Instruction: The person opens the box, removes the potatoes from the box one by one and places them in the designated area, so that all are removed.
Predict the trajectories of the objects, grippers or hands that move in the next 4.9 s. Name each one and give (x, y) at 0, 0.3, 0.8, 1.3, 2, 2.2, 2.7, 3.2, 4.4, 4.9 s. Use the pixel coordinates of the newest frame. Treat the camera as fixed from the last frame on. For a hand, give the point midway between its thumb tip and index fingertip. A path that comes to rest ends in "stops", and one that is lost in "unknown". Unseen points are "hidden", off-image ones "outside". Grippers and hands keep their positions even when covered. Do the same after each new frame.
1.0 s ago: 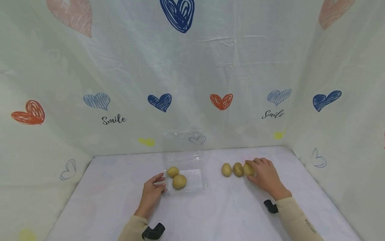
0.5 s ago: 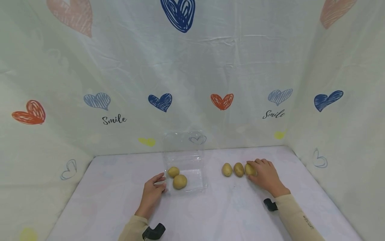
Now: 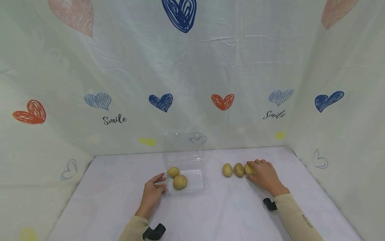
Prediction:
right hand: (248, 171) (247, 170) (235, 168) (217, 173) (195, 177) (192, 178) (186, 180) (181, 182) stops

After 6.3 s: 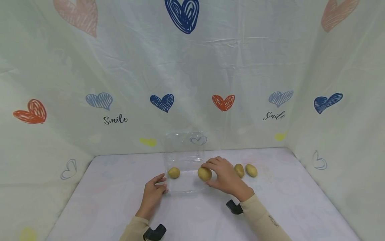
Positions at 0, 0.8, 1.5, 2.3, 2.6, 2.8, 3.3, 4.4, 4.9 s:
large round potato: (205, 174) (226, 177) (235, 183) stops
right hand: (202, 177) (224, 180) (233, 186) (231, 185) (231, 184) (231, 185) (231, 185) (226, 173) (205, 172)

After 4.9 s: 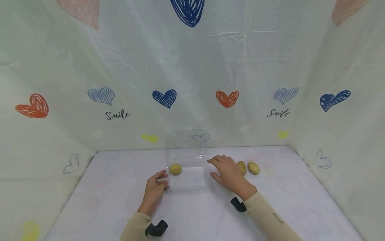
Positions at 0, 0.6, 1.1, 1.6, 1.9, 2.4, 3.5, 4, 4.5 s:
small yellow potato: (176, 169) (176, 169) (176, 169) (176, 169) (176, 169) (176, 170) (179, 179) (189, 172) (208, 170)
right hand: (207, 169) (189, 172) (180, 173) (177, 173) (176, 174) (174, 175) (175, 179) (185, 175) (205, 173)

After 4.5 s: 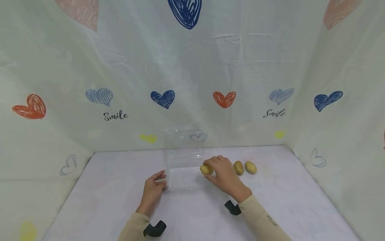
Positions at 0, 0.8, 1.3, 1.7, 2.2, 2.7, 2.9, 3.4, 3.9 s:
small yellow potato: (206, 169) (232, 173) (240, 176) (243, 178) stops
right hand: (203, 173) (229, 176) (238, 177) (241, 179) (244, 183) (244, 183) (244, 183) (242, 182) (246, 179)

